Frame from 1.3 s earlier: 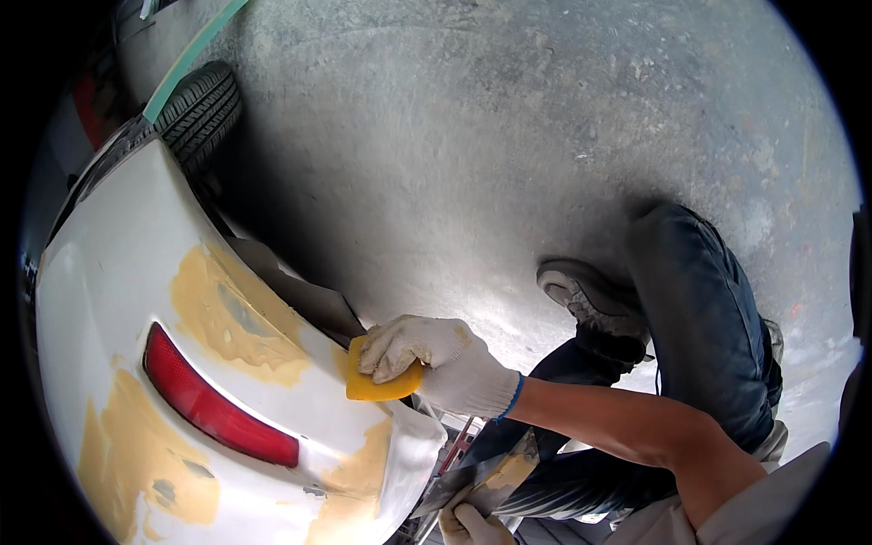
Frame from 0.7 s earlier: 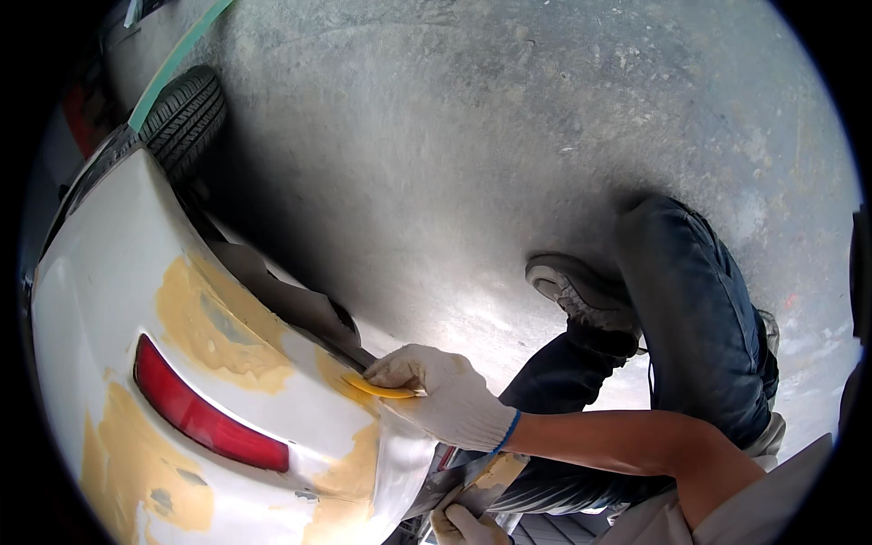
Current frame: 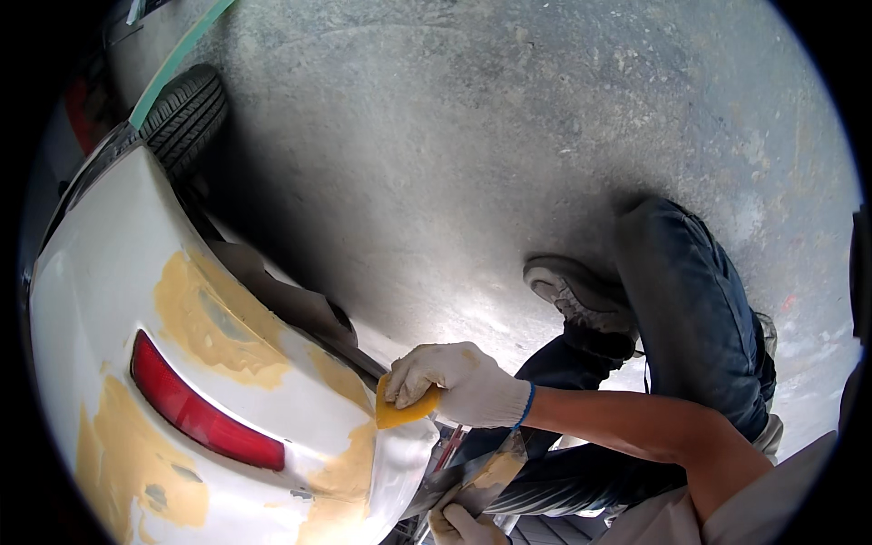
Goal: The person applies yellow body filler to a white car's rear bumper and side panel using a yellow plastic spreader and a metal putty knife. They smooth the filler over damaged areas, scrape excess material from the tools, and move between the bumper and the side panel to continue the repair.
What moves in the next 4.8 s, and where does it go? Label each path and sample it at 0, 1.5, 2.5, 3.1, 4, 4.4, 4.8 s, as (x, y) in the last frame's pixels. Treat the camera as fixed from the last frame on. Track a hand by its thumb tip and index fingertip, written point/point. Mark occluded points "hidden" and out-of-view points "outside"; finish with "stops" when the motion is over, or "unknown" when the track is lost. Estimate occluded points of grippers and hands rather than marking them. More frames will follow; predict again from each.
yellow plastic spreader: (403, 403) (475, 533) outside outside outside outside (592, 522)
metal putty blade with filler: (488, 478) (476, 505) (455, 527) (448, 525) (473, 538) (470, 537) (499, 515)
bare metal scraper blade: (431, 493) (439, 518) (443, 528) (437, 518) (445, 526) (438, 528) (452, 502)
left hand: (449, 500)/(452, 488) (459, 534)/(450, 510) (458, 535)/(457, 524) (452, 527)/(448, 516) (463, 534)/(462, 524) (458, 536)/(459, 525) (466, 517)/(476, 500)
right hand: (405, 397)/(406, 391) outside/(482, 521) outside outside outside outside (595, 536)/(611, 522)

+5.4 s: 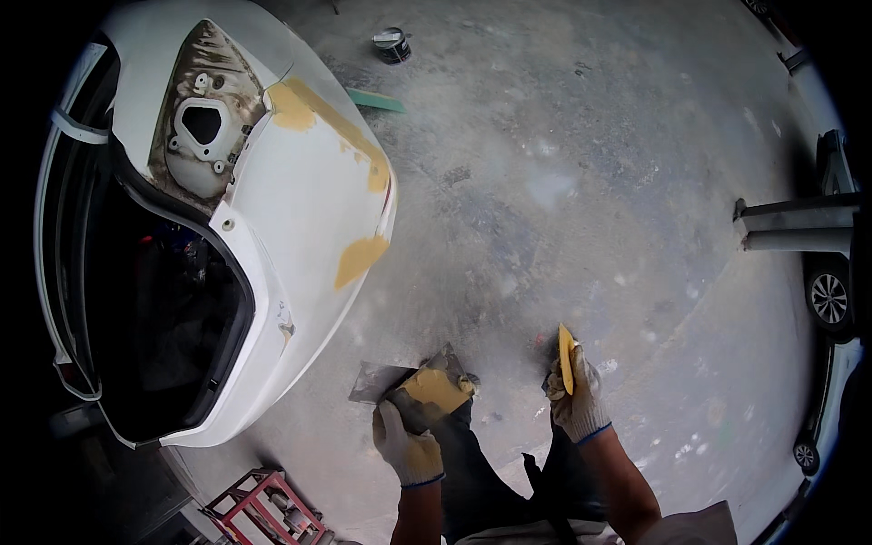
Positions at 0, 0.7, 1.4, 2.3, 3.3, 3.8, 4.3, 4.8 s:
yellow plastic spreader: (565, 358) (739, 280) outside outside outside outside outside outside
metal putty blade with filler: (432, 391) (705, 249) outside outside outside outside outside outside
bare metal scraper blade: (379, 384) (659, 194) outside outside outside outside outside outside
left hand: (380, 404)/(389, 393) (676, 237)/(673, 234) outside outside outside outside outside outside
right hand: (578, 352)/(556, 348) (718, 259)/(734, 280) outside outside outside outside outside outside

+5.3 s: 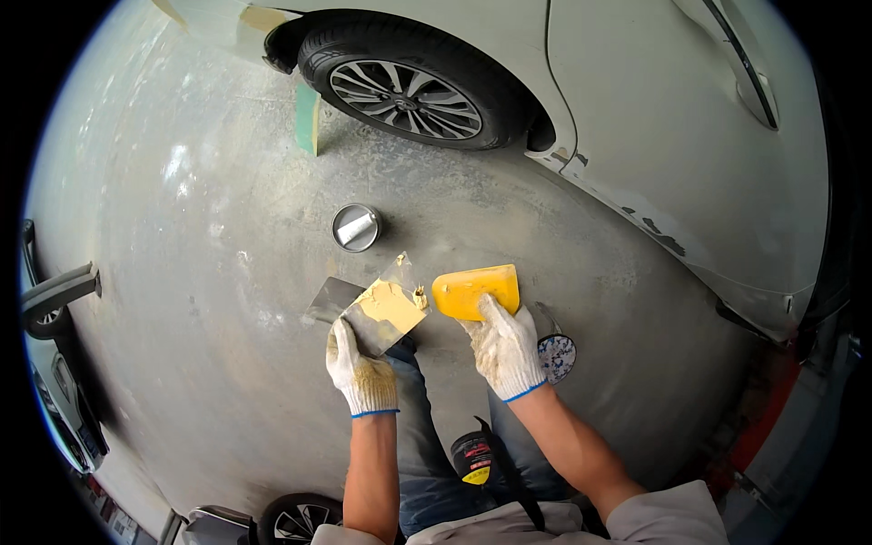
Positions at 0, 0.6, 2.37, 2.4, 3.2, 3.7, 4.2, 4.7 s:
yellow plastic spreader: (477, 292) (419, 262) (482, 334) (482, 336) (481, 338) (485, 341) (496, 363) (494, 367)
metal putty blade with filler: (381, 311) (388, 308) (440, 340) (439, 339) (435, 331) (420, 332) (432, 315) (435, 313)
bare metal scraper blade: (337, 302) (346, 301) (407, 325) (405, 324) (394, 321) (379, 330) (384, 322) (385, 319)
left hand: (336, 324)/(346, 313) (349, 316)/(354, 308) (406, 339)/(409, 334) (406, 338)/(409, 333) (395, 337)/(397, 328) (381, 343)/(385, 333) (389, 335)/(391, 324) (392, 334)/(393, 321)
right hand: (482, 299)/(481, 292) (431, 246)/(421, 235) (481, 314)/(479, 299) (481, 316)/(478, 300) (481, 317)/(479, 303) (488, 318)/(478, 301) (485, 330)/(479, 347) (480, 333)/(478, 351)

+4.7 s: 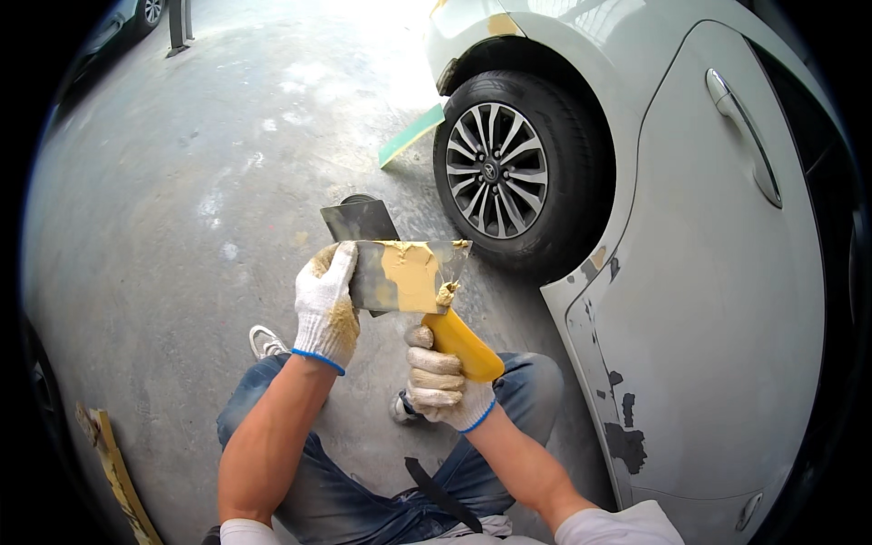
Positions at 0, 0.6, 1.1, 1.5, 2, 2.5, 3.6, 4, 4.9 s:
yellow plastic spreader: (463, 345) (430, 328) (570, 127) (575, 112) (582, 110) stops
metal putty blade with filler: (405, 277) (403, 264) (363, 263) (394, 281) (411, 293) (341, 229) (356, 258) (371, 277) (364, 292)
bare metal scraper blade: (358, 223) (355, 202) (325, 214) (352, 228) (386, 225) (466, 244) (436, 266) (427, 283) (393, 345)
left hand: (345, 245)/(355, 244) (344, 227)/(352, 227) (307, 232)/(318, 234) (337, 249)/(348, 252) (364, 241)/(374, 246) (287, 202)/(300, 207) (313, 225)/(321, 231) (369, 291)/(364, 280) (352, 352)/(362, 325)
right hand: (447, 326)/(433, 338) (428, 308)/(410, 319) (574, 133)/(567, 133) (589, 122)/(579, 117) (447, 185)/(411, 187) (479, 225)/(478, 220) (441, 236)/(432, 238) (426, 253)/(420, 255) (384, 303)/(382, 299)

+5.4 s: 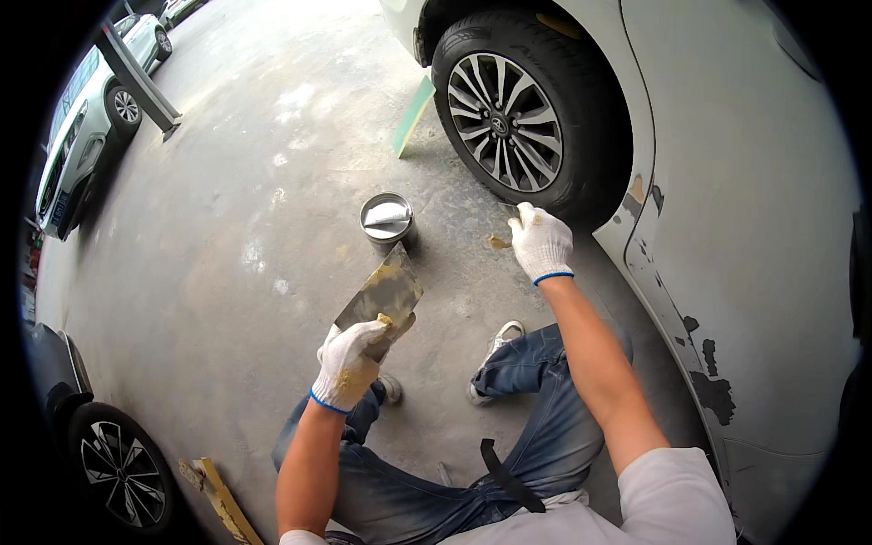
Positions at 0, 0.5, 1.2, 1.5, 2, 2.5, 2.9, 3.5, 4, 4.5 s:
metal putty blade with filler: (383, 300) (397, 311) (384, 281) (398, 260) (389, 311) (361, 255) (355, 263) (382, 307) (355, 279) (378, 316)
bare metal scraper blade: (512, 215) (450, 283) (410, 327) (434, 294) (429, 324) (431, 284) (419, 298) (418, 332) (424, 312) (423, 331)
left hand: (369, 349)/(381, 325) (403, 336)/(402, 315) (387, 308)/(390, 300) (363, 287)/(401, 279) (359, 274)/(404, 286) (368, 277)/(366, 264) (390, 279)/(382, 268) (400, 334)/(408, 324) (380, 286)/(371, 270) (399, 332)/(399, 317)
right hand: (512, 221)/(523, 216) (439, 256)/(437, 257) (406, 285)/(403, 287) (423, 262)/(419, 266) (409, 304)/(401, 303) (433, 250)/(429, 251) (415, 271)/(415, 272) (408, 306)/(408, 298) (417, 279)/(417, 286) (415, 304)/(412, 298)

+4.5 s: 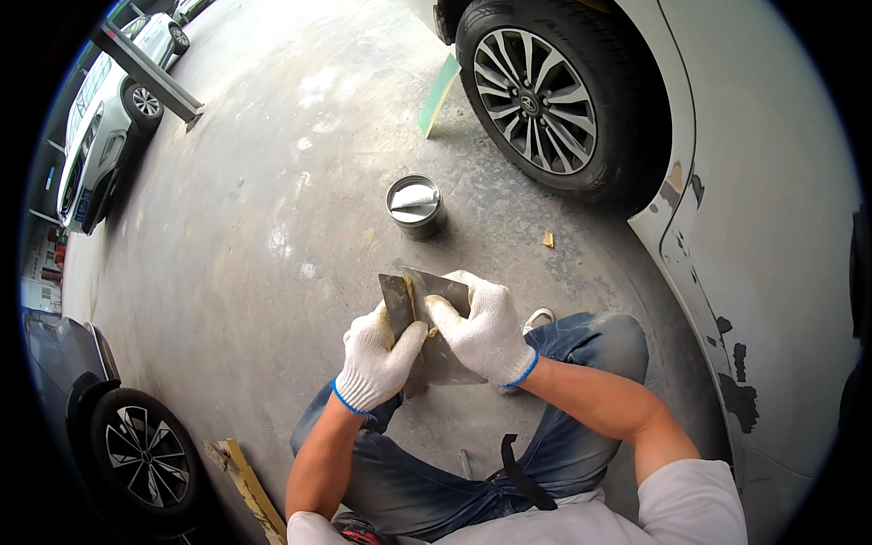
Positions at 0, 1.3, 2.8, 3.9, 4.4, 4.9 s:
metal putty blade with filler: (396, 311) (410, 350) (373, 278) (371, 273) (400, 313) (415, 346)
bare metal scraper blade: (443, 328) (454, 304) (438, 302) (437, 312) (437, 331) (443, 302)
left hand: (418, 328)/(419, 312) (410, 329)/(419, 302) (411, 294)/(402, 279) (395, 292)/(396, 285) (419, 326)/(417, 321) (425, 338)/(426, 324)
right hand: (434, 300)/(431, 293) (436, 275)/(429, 257) (429, 269)/(433, 251) (429, 279)/(431, 266) (428, 310)/(425, 296) (424, 293)/(413, 269)

